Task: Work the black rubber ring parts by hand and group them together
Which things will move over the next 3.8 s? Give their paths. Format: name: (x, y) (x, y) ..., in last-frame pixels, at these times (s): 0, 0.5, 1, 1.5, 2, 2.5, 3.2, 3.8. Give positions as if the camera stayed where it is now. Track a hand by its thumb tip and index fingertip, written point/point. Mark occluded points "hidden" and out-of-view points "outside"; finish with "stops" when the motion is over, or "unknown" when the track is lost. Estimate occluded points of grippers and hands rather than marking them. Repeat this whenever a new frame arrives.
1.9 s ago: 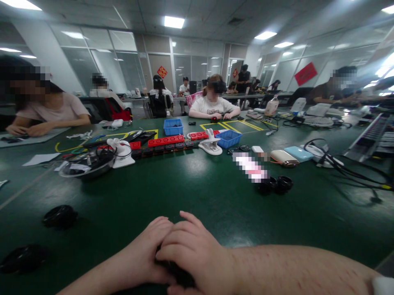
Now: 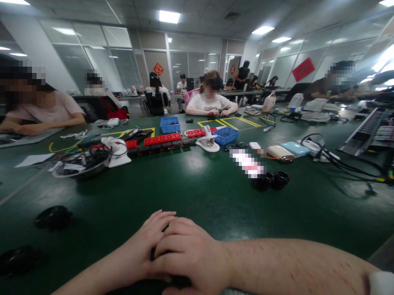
black rubber ring: (167, 262) (170, 256) (174, 258) (171, 252) (177, 265) (174, 244) (174, 240) (165, 248)
left hand: (170, 279)/(187, 228) (171, 270)/(181, 242) (171, 271)/(187, 231) (173, 268)/(174, 252) (176, 269)/(179, 244) (169, 257)/(172, 241) (177, 262)/(175, 237) (171, 276)/(173, 251)
right hand: outside/(153, 273) (163, 272)/(159, 258) (167, 279)/(153, 259) (159, 273)/(160, 253) (166, 282)/(149, 268) (164, 262)/(159, 242) (156, 266)/(161, 231) (172, 279)/(156, 282)

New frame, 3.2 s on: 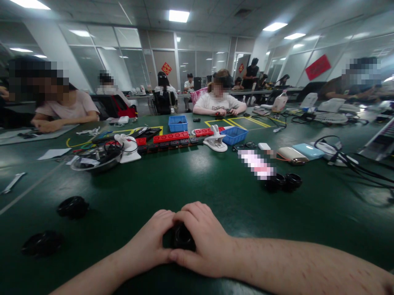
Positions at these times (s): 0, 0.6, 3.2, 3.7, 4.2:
black rubber ring: (182, 236) (173, 243) (188, 230) stops
left hand: (187, 257)/(185, 232) (181, 270)/(183, 246) unknown
right hand: (169, 258)/(173, 226) (184, 272)/(169, 273) unknown

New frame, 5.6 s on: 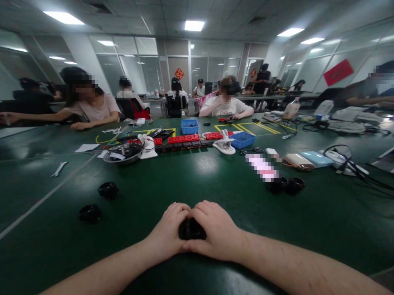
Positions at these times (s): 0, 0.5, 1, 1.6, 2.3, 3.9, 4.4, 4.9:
black rubber ring: (193, 229) (189, 237) (192, 233) (192, 237) (194, 236) (194, 243) (192, 250) (193, 261)
left hand: (195, 244)/(196, 222) (192, 251)/(200, 232) (195, 247)/(199, 222) (193, 250)/(200, 228) (193, 249)/(194, 236) (197, 261)/(200, 234) (189, 257)/(198, 241) (193, 260)/(207, 234)
right hand: (182, 249)/(189, 221) (199, 253)/(186, 252) (178, 254)/(186, 226) (198, 255)/(187, 257) (193, 250)/(184, 240) (186, 255)/(182, 235) (193, 257)/(186, 249) (191, 259)/(180, 240)

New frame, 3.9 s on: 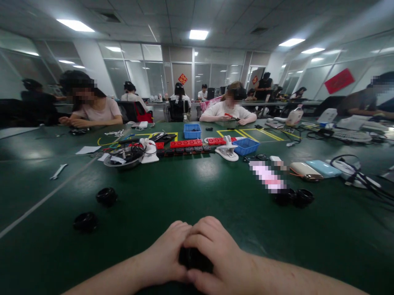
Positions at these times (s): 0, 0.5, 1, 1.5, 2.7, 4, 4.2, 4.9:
black rubber ring: (195, 257) (196, 264) (199, 269) (196, 259) (195, 265) (193, 268) (193, 268) (196, 263)
left hand: (198, 282)/(202, 249) (190, 276)/(200, 258) (195, 280)/(210, 250) (199, 271)/(198, 255) (193, 283)/(200, 259) (196, 281)/(202, 260) (196, 284)/(204, 255) (195, 281)/(197, 256)
right hand: (188, 279)/(184, 253) (195, 279)/(187, 269) (193, 282)/(181, 259) (186, 270)/(190, 255) (191, 284)/(187, 263) (203, 287)/(190, 287) (201, 288)/(186, 284) (189, 281)/(188, 260)

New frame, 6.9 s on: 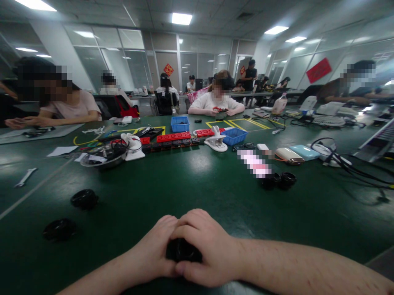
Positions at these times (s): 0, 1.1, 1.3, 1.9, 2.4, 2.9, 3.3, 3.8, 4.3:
black rubber ring: (184, 250) (184, 253) (183, 254) (184, 258) (185, 251) (181, 261) (184, 244) (183, 257) (186, 256)
left hand: (186, 274)/(191, 244) (187, 271)/(189, 242) (185, 272)/(188, 246) (184, 276)/(196, 241) (186, 273)/(183, 248) (180, 268)/(189, 249) (186, 264)/(191, 239) (176, 267)/(182, 253) (190, 288)/(193, 242)
right hand: (175, 276)/(170, 246) (168, 288)/(174, 249) (176, 277)/(174, 258) (176, 287)/(167, 256) (175, 276)/(177, 249) (185, 284)/(176, 284) (171, 265)/(180, 234) (186, 274)/(179, 270) (186, 262)/(179, 250)

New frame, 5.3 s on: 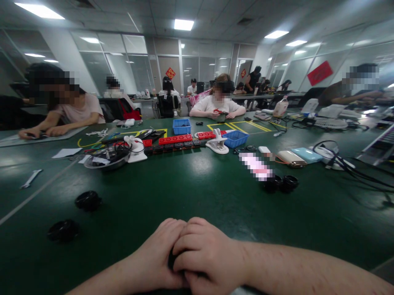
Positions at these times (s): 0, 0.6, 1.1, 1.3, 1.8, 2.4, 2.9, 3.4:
black rubber ring: (182, 264) (184, 235) (178, 248) (184, 248) (186, 241) (179, 248) (181, 237) (184, 233)
left hand: (183, 273)/(194, 250) (182, 242)/(185, 228) (180, 256)/(192, 239) (184, 269)/(191, 225) (190, 251)/(185, 237) (182, 258)/(189, 245) (180, 243)/(191, 224) (178, 242)/(184, 231)
right hand: (186, 280)/(175, 275) (182, 239)/(177, 226) (192, 262)/(175, 267) (184, 260)/(170, 238) (174, 257)/(177, 234) (184, 266)/(175, 265) (184, 235)/(171, 226) (178, 247)/(176, 220)

